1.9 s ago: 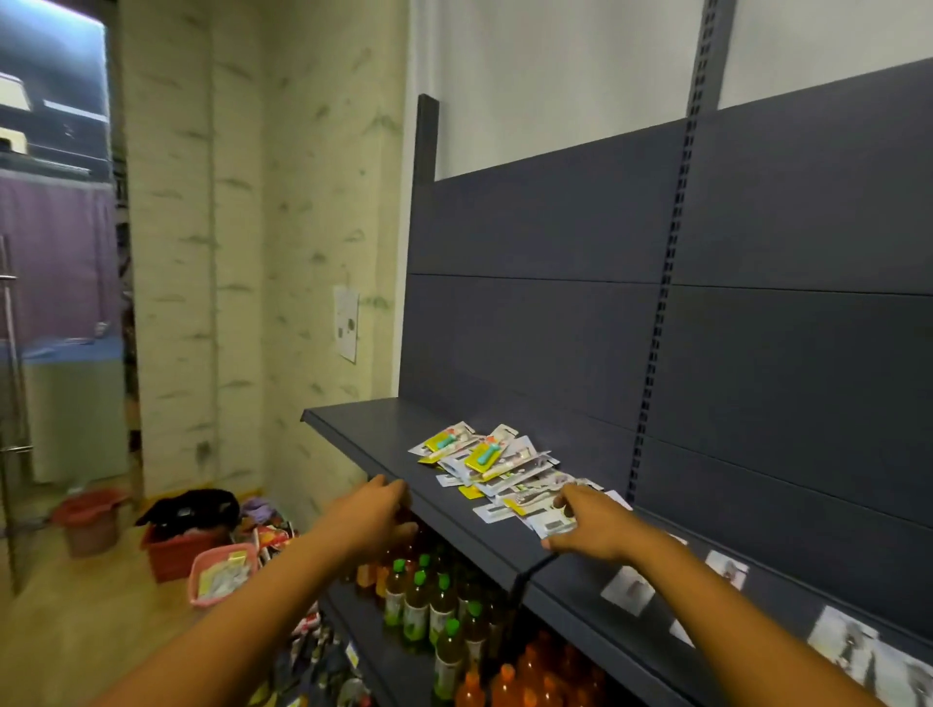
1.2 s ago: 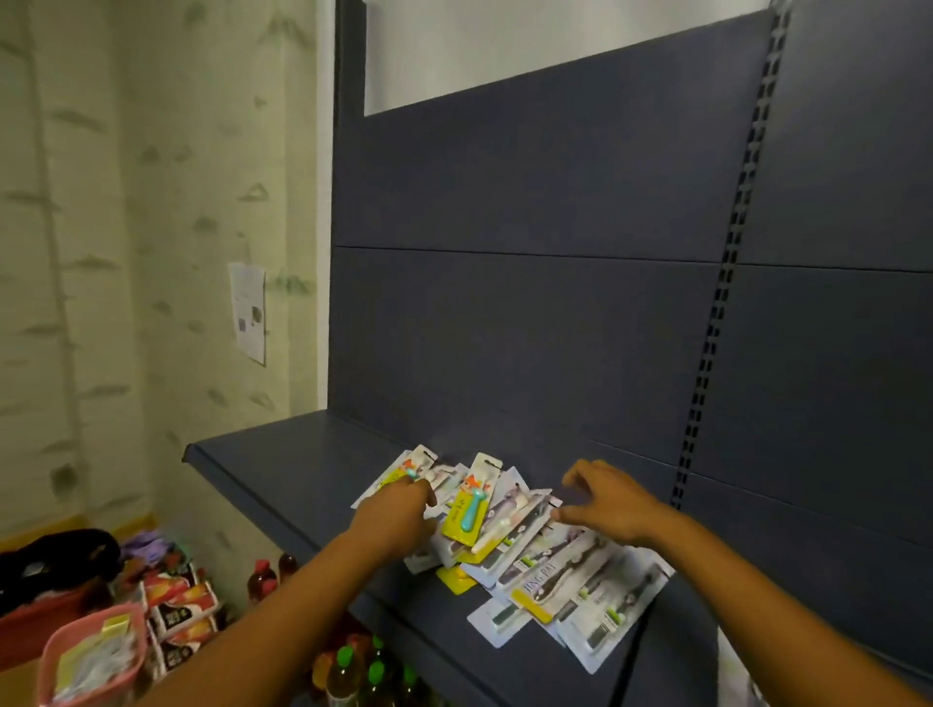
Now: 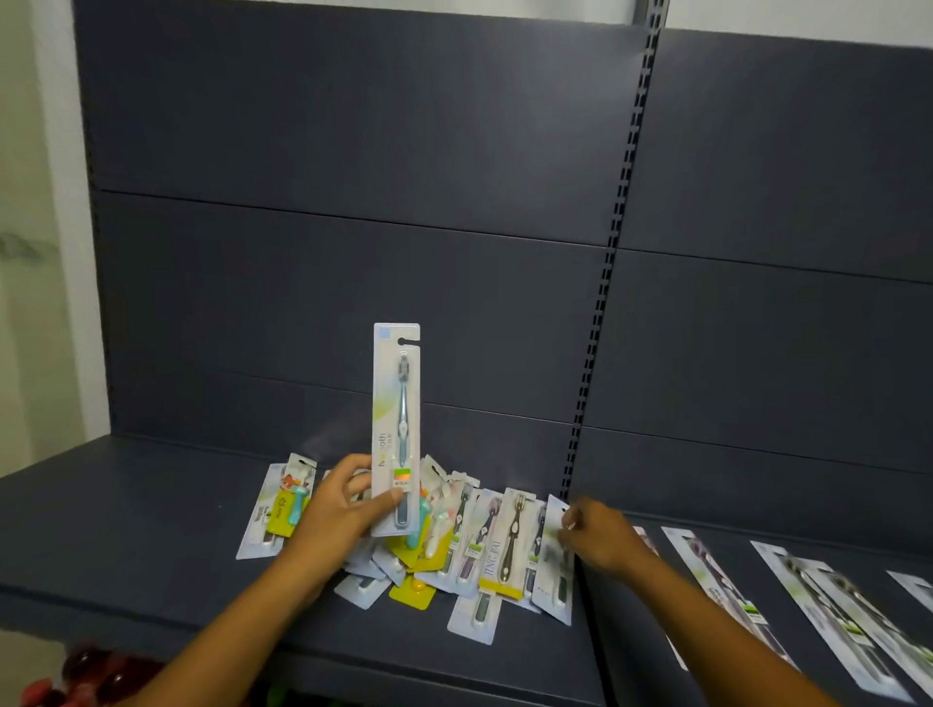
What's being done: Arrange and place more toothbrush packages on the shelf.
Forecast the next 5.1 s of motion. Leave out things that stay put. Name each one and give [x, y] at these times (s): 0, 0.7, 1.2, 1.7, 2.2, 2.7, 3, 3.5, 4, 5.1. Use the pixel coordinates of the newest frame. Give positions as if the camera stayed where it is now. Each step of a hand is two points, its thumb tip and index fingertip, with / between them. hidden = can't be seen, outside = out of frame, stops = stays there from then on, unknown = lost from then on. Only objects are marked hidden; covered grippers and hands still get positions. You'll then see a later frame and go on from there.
blue Niepath toothbrush package: [397, 430] [453, 433] [531, 445] [839, 514] outside outside outside outside outside outside
green Niepath toothbrush package: [555, 560] [527, 511] [621, 468] outside outside outside outside outside outside outside
left hand: [400, 493]/[393, 471] [446, 507]/[439, 474] [532, 519]/[520, 483] [868, 624]/[829, 569] outside outside outside outside outside outside
right hand: [560, 533]/[566, 527] [552, 535]/[564, 532] [642, 522]/[647, 485] outside outside outside outside outside outside outside

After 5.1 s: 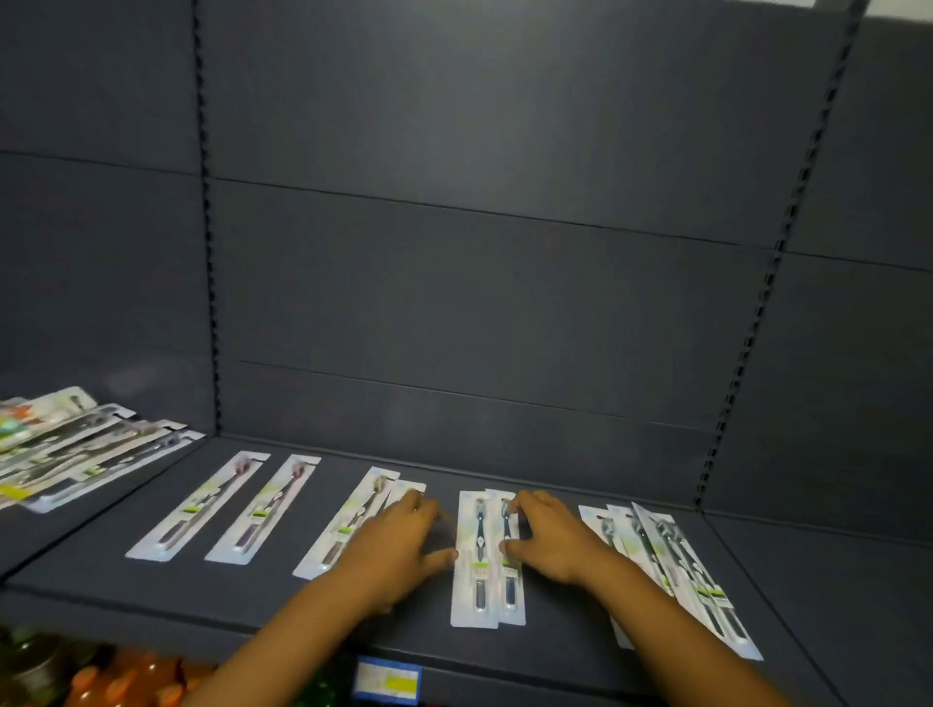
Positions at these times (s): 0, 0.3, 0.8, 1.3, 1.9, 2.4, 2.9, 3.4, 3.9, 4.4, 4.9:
left hand: [459, 545]/[448, 511] [333, 519]/[322, 475] outside outside outside outside outside outside outside outside outside
right hand: [499, 540]/[506, 506] [427, 540]/[445, 485] [133, 561]/[192, 483] outside outside/[9, 387] outside/[25, 366] outside outside outside outside outside

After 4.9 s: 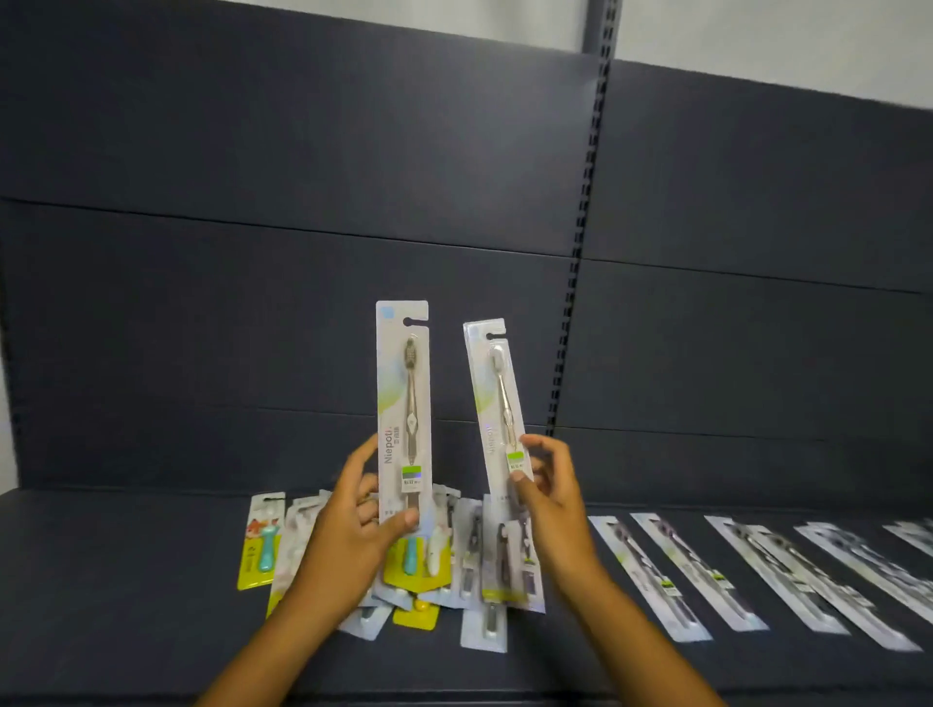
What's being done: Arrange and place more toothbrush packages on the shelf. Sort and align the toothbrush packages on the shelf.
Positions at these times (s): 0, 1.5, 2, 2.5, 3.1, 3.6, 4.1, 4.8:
brown Niepath toothbrush package: [405, 418] [781, 447] [796, 458] [832, 511] [792, 569] [775, 561] stops
brown Niepath toothbrush package: [499, 418] [815, 515] [812, 571] stops
left hand: [415, 515]/[387, 436] [837, 516]/[811, 456] [874, 536]/[845, 471] [920, 586]/[887, 514] [867, 602]/[805, 571] [841, 582]/[781, 546] [782, 580]/[725, 535] [395, 668]/[346, 629]
right hand: [518, 475]/[520, 441] [862, 547]/[860, 525] [845, 581]/[854, 568] [908, 584]/[871, 528] [895, 550]/[869, 506] [899, 562]/[872, 521] [829, 596]/[788, 537] [539, 614]/[522, 544]

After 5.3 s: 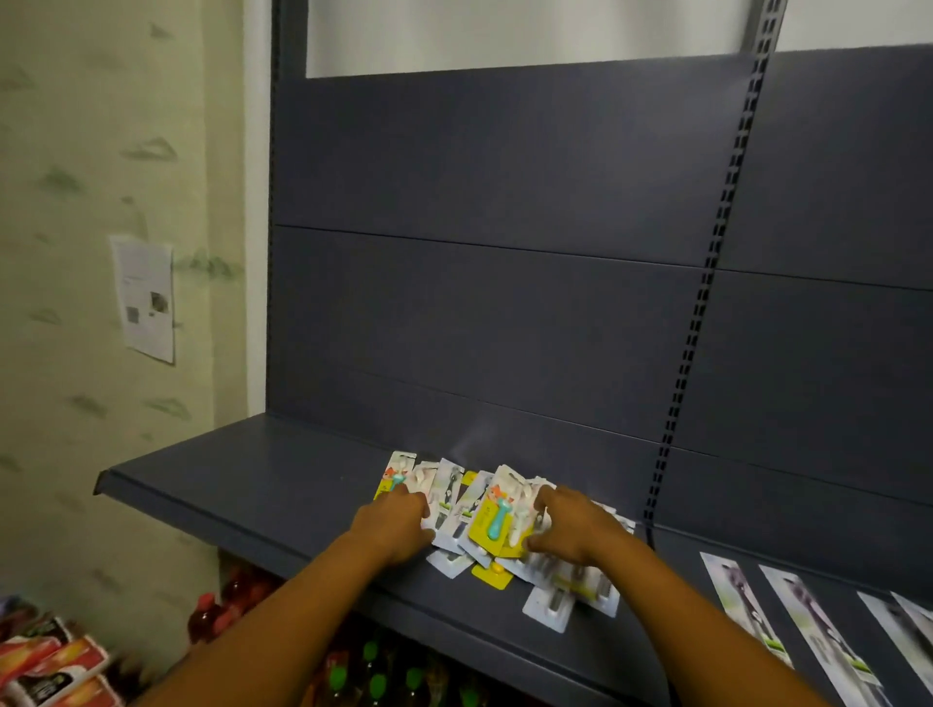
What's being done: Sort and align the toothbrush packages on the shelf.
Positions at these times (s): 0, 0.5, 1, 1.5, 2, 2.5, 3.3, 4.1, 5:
green Niepath toothbrush package: [442, 496] [442, 496] [439, 497] [486, 435] [495, 428] [494, 425] [605, 477] [925, 601] [901, 550]
yellow-edged Jing Pai toothbrush package: [585, 550] [585, 550] [585, 550] [585, 550] [580, 544] [578, 496] [734, 502] outside outside
left hand: [438, 528]/[427, 506] [446, 497]/[421, 485] [451, 492]/[433, 489] [473, 452]/[474, 440] [483, 462]/[478, 423] [480, 458]/[476, 420] [608, 534]/[597, 480] outside outside
right hand: [521, 538]/[533, 500] [516, 478]/[529, 456] [542, 484]/[560, 468] [580, 527]/[594, 527] [562, 543]/[581, 548] [596, 510]/[601, 508] [739, 576]/[744, 534] outside outside

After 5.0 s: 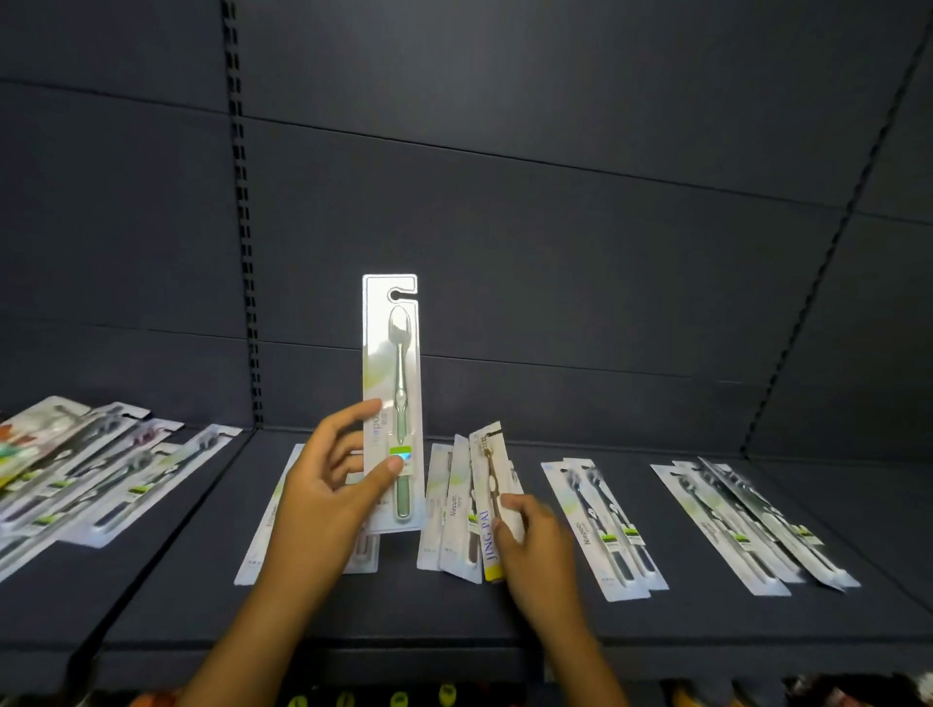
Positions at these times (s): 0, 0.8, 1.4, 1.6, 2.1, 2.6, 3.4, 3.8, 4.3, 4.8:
green Niepath toothbrush package: [394, 402] [509, 424] [737, 511] [775, 529] [729, 498] [734, 523] [723, 516] stops
left hand: [399, 461]/[383, 410] [514, 468]/[504, 419] [796, 561]/[766, 503] [840, 576]/[814, 521] [776, 515]/[746, 485] [785, 534]/[742, 500] [696, 581]/[634, 513] outside/[301, 621] outside outside
right hand: [499, 514]/[500, 495] [607, 535]/[623, 497] [850, 627]/[844, 556] [899, 634]/[884, 558] [883, 543]/[875, 499] [847, 532]/[838, 497] [752, 582]/[712, 496] [532, 657]/[503, 534] [50, 703]/[107, 549] [10, 501]/[50, 431]

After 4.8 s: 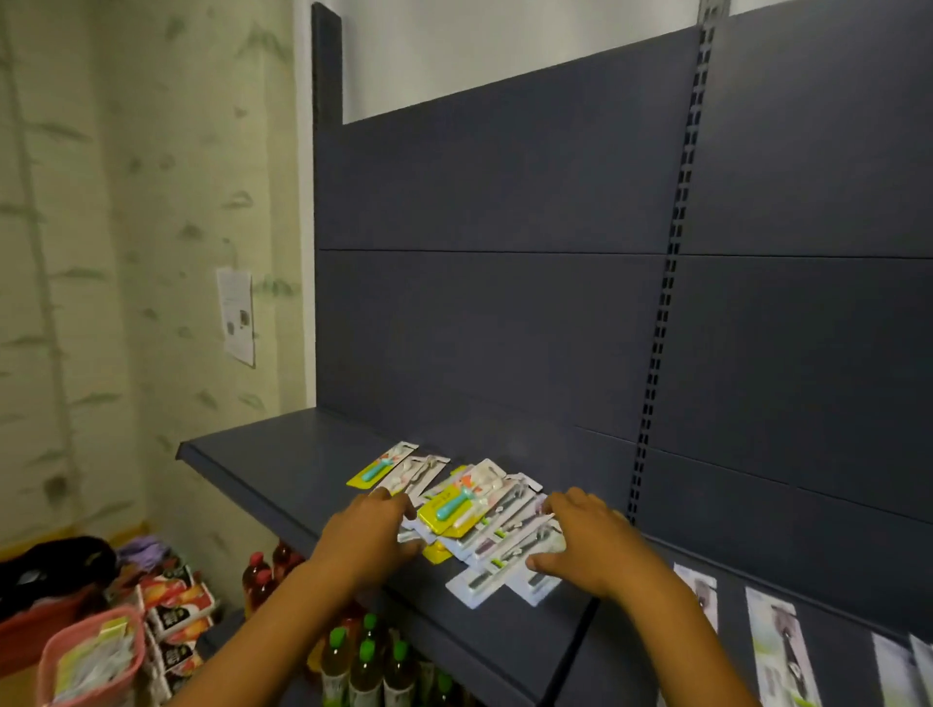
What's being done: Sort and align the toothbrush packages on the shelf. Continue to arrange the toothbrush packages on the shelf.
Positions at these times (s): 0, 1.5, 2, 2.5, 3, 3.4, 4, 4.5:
yellow-edged Jing Pai toothbrush package: [423, 478] [425, 426] [443, 414] [455, 430] [505, 452] [611, 496] outside outside
blue Niepath toothbrush package: [539, 576] [539, 576] [559, 562] [566, 552] [630, 491] [797, 547] outside outside
left hand: [427, 539]/[415, 509] [413, 438]/[410, 430] [431, 454]/[430, 421] [437, 467]/[442, 431] [486, 499]/[490, 453] [593, 568]/[591, 500] outside outside
right hand: [523, 552]/[536, 500] [517, 498]/[543, 476] [540, 538]/[556, 551] [549, 538]/[578, 547] [613, 527]/[617, 489] [778, 628]/[802, 584] outside outside

